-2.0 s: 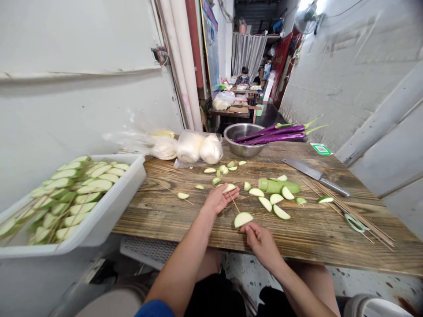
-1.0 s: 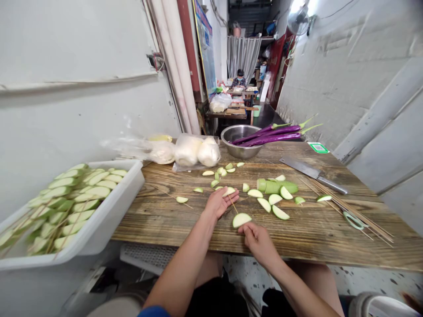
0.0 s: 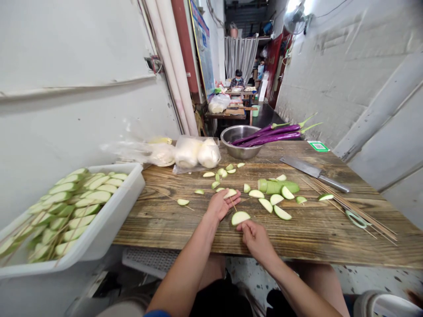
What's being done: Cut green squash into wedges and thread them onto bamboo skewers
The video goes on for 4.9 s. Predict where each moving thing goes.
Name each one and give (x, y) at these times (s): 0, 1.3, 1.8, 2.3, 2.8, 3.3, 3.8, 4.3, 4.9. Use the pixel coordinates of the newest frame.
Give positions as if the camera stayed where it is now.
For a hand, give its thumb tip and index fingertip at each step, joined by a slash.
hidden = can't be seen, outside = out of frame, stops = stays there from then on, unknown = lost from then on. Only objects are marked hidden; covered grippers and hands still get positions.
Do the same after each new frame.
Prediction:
bamboo skewer with squash wedges: (240, 218) (237, 212) (234, 203) (288, 214) (344, 250) (303, 246) (245, 221) stops
green squash wedge: (231, 193) (230, 193) (232, 194) (284, 202) (339, 234) (298, 230) (240, 210) stops
green squash wedge: (266, 205) (266, 205) (266, 205) (266, 205) (269, 208) (259, 205) (225, 187) stops
left hand: (229, 190)/(230, 190) (230, 191)/(231, 191) (231, 191)/(234, 190) (242, 196)/(242, 192) (266, 212)/(273, 205) (260, 205)/(258, 203) (225, 185)/(227, 185) stops
right hand: (242, 223)/(237, 231) (238, 216)/(232, 222) (236, 208)/(230, 213) (289, 224)/(279, 225) (348, 261)/(332, 259) (308, 257)/(298, 263) (249, 229)/(245, 237) (245, 226)/(242, 235) (244, 226)/(240, 233)

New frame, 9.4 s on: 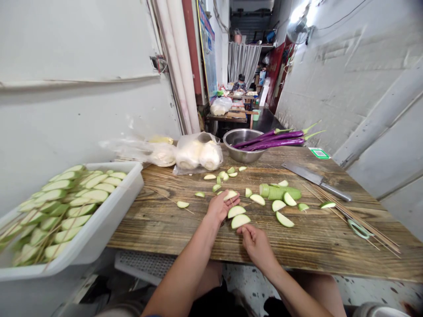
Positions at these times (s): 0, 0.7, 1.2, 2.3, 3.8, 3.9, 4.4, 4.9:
bamboo skewer with squash wedges: (241, 221) (240, 220) (239, 217) (365, 274) (286, 241) (269, 231) (247, 225) (247, 225)
green squash wedge: (236, 211) (236, 211) (236, 207) (363, 258) (280, 227) (264, 218) (243, 214) (243, 215)
green squash wedge: (231, 195) (232, 196) (232, 196) (360, 243) (274, 215) (259, 209) (238, 206) (238, 205)
green squash wedge: (285, 220) (285, 220) (285, 220) (285, 220) (250, 193) (238, 189) (230, 190) (229, 190)
left hand: (229, 192)/(230, 191) (230, 192)/(231, 192) (231, 193)/(233, 192) (272, 219)/(276, 209) (251, 193)/(250, 192) (238, 189)/(239, 187) (228, 186)/(229, 186) (228, 186)/(230, 187)
right hand: (242, 227)/(237, 235) (242, 227)/(237, 234) (241, 223)/(236, 230) (369, 289)/(350, 283) (293, 253)/(284, 260) (275, 242)/(268, 250) (252, 234)/(247, 240) (251, 234)/(246, 239)

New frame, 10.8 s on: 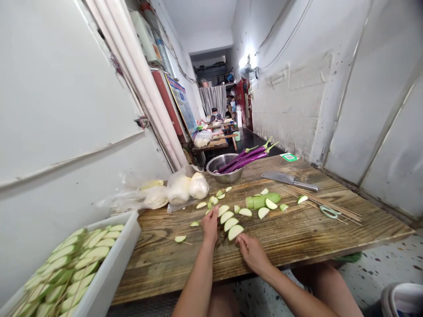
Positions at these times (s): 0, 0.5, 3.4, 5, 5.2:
bamboo skewer with squash wedges: (233, 227) (233, 228) (49, 252) hidden hidden
green squash wedge: (231, 224) (231, 224) (52, 246) hidden hidden
green squash wedge: (227, 217) (227, 216) (56, 235) hidden hidden
green squash wedge: (223, 210) (225, 210) (54, 226) hidden hidden
left hand: (219, 208)/(220, 206) (219, 208)/(221, 207) (59, 236)/(51, 243) (110, 197)/(105, 196) (189, 205)/(189, 196)

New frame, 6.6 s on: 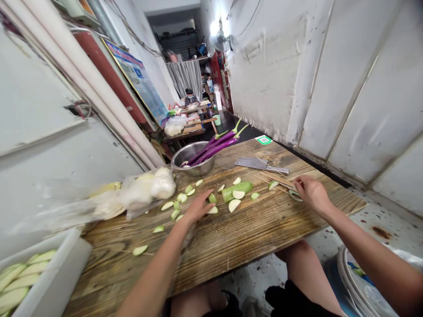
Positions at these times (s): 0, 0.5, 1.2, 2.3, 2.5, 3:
bare bamboo skewer: (281, 180) (259, 205) (258, 207) (232, 219) (214, 232) (206, 234)
right hand: (295, 182)/(294, 185) (273, 216)/(269, 216) (272, 216)/(268, 216) (249, 243)/(245, 243) (228, 260)/(226, 260) (213, 249)/(212, 245)

